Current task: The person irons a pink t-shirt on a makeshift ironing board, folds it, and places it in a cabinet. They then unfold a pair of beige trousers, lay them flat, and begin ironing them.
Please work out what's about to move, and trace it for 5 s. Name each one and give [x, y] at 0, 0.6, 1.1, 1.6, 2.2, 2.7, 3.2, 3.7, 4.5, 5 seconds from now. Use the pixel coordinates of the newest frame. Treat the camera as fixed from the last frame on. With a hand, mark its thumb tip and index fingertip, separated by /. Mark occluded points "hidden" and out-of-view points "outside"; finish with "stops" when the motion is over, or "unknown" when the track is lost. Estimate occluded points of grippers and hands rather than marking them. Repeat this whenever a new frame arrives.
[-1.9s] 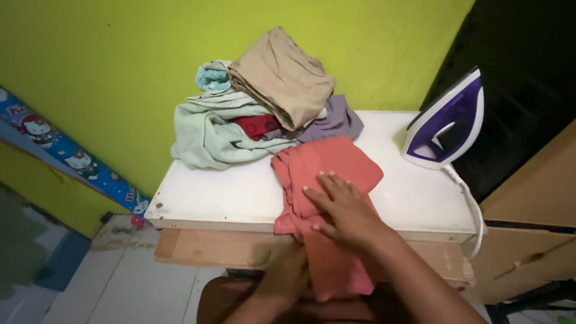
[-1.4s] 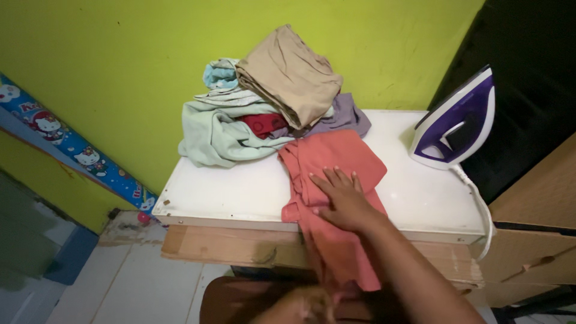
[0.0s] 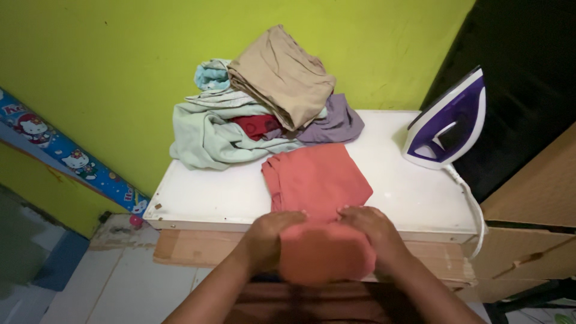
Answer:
pink t-shirt: [320, 207] [311, 187] [312, 182] [306, 182] [309, 176] [319, 175] [343, 202] [338, 196] [334, 193] [336, 189]
left hand: [294, 236]/[306, 215] [288, 183]/[285, 185] [278, 178]/[281, 189] [274, 182]/[272, 183] [289, 226]/[296, 189] [284, 199]/[290, 181] [297, 153]/[304, 145] [293, 157]/[280, 150] [306, 231]/[294, 228] [296, 218]/[291, 215]
right hand: [358, 237]/[343, 218] [339, 175]/[345, 176] [347, 162]/[360, 171] [329, 179]/[339, 165] [324, 221]/[327, 174] [353, 198]/[350, 179] [375, 148]/[376, 146] [376, 147]/[391, 131] [380, 222]/[382, 230] [374, 233]/[371, 238]

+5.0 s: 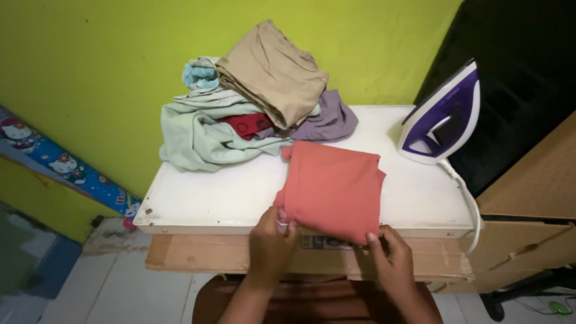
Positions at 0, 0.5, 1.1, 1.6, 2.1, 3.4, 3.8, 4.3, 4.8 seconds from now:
pink t-shirt: [331, 190] [336, 192] [329, 188] [332, 196] [335, 196] [334, 197] [334, 197] [334, 197] [355, 195]
left hand: [292, 221]/[285, 218] [291, 214]/[283, 210] [288, 220]/[288, 221] [290, 215]/[290, 221] [296, 170]/[294, 180] [329, 176]/[325, 149] [321, 184]/[293, 163] [338, 226]/[349, 206] [354, 227]/[362, 198]
right hand: [371, 234]/[368, 240] [369, 237]/[366, 245] [386, 201]/[386, 216] [384, 202]/[386, 220] [369, 158]/[372, 174] [332, 174]/[329, 158] [349, 175]/[371, 160] [372, 177]/[381, 166] [399, 239]/[384, 229]

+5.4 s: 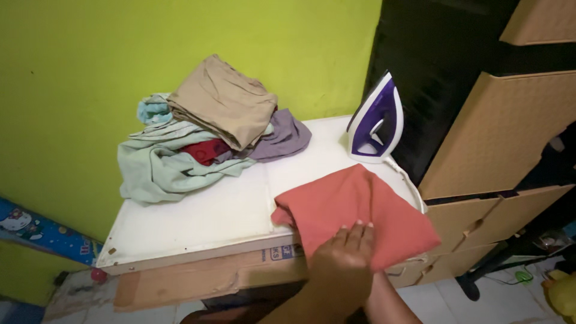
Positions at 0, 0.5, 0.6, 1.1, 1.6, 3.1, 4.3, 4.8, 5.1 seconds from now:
pink t-shirt: [356, 219] [375, 214] [375, 216] [370, 221] [373, 223] [407, 126] [484, 111] hidden hidden
left hand: [364, 262]/[366, 224] [384, 262]/[392, 224] [386, 268]/[393, 226] [392, 285]/[393, 233] [397, 286]/[402, 238] [382, 290]/[388, 272] [359, 225]/[362, 190] [295, 198]/[289, 174] [285, 198]/[277, 177]
right hand: [330, 232]/[339, 228] [352, 227]/[359, 221] [353, 227]/[361, 221] [357, 225]/[365, 218] [359, 224]/[368, 217] [353, 106]/[358, 104] [407, 154]/[409, 151] [325, 173]/[326, 166] [327, 173]/[330, 164]

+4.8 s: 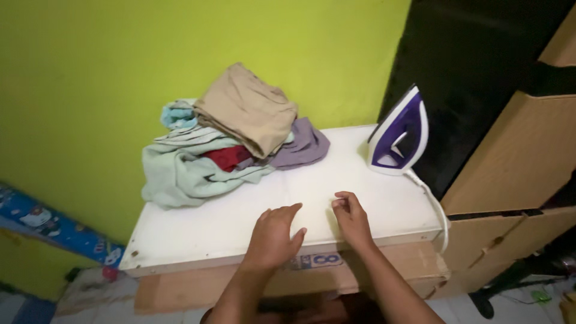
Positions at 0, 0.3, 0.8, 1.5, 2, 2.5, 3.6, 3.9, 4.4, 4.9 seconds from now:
beige trousers: [247, 109] [247, 109] [247, 109] [236, 125] [239, 115] [255, 210] [295, 247] [292, 254] [299, 238] [306, 242]
left hand: [304, 231]/[300, 205] [293, 228]/[287, 204] [288, 206]/[281, 195] [242, 148]/[230, 154] [248, 123]/[239, 110] [261, 211]/[259, 180] [207, 221]/[213, 203] [218, 233]/[223, 216] [281, 259]/[277, 238] [199, 251]/[209, 234]
right hand: [335, 203]/[337, 196] [337, 203]/[341, 193] [328, 217]/[330, 215] [310, 237]/[313, 233] [313, 235]/[315, 232] [312, 237]/[317, 227] [368, 228]/[374, 222] [345, 248]/[385, 221] [318, 265]/[318, 237] [425, 240]/[422, 231]

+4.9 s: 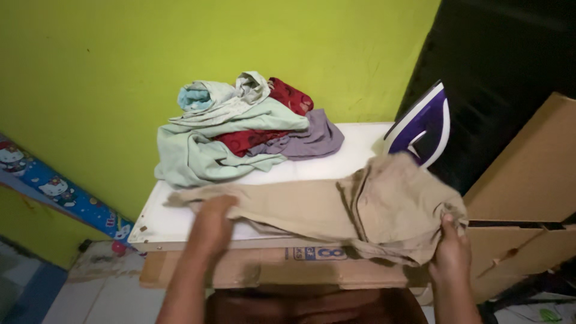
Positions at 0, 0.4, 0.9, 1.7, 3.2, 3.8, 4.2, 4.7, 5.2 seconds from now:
beige trousers: [333, 210] [309, 215] [309, 215] [310, 213] [281, 152] [285, 211] [296, 214] [296, 211] [308, 207]
left hand: [225, 215]/[234, 200] [240, 240]/[240, 204] [316, 239]/[317, 214] [322, 240]/[317, 213] [131, 103]/[155, 88] [139, 187]/[119, 181] [168, 184]/[156, 163] [258, 223]/[250, 196] [257, 221]/[247, 194]
right hand: [448, 215]/[443, 208] [394, 229]/[417, 206] [358, 245]/[353, 216] [356, 204]/[363, 197] [384, 164]/[397, 150] [388, 194]/[400, 177] [402, 202]/[416, 192] [420, 201]/[419, 194] [491, 192]/[508, 183]

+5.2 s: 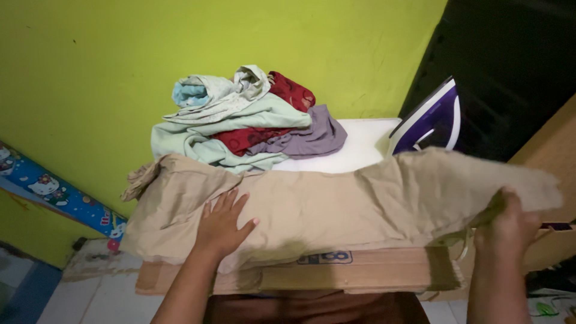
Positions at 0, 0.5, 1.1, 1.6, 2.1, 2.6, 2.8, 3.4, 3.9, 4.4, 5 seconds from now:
beige trousers: [311, 209] [309, 210] [252, 209] [262, 209] [260, 213] [300, 209] [298, 203] [283, 211] [288, 209] [277, 216] [273, 220]
left hand: [256, 222]/[245, 194] [256, 221]/[244, 192] [304, 204]/[306, 196] [276, 195]/[284, 195] [345, 220]/[326, 172] [274, 223]/[265, 201] [256, 217]/[243, 199] [253, 223]/[247, 203] [270, 237]/[273, 226] [263, 256]/[263, 249] [267, 266]/[266, 263]
right hand: [504, 192]/[523, 182] [502, 209]/[511, 208] [309, 201]/[309, 204] [389, 140]/[391, 131] [335, 167]/[346, 164] [489, 133]/[500, 143] [488, 146]/[499, 153] [380, 230]/[380, 214] [365, 232]/[359, 215] [434, 219]/[434, 202] [420, 194]/[429, 190]

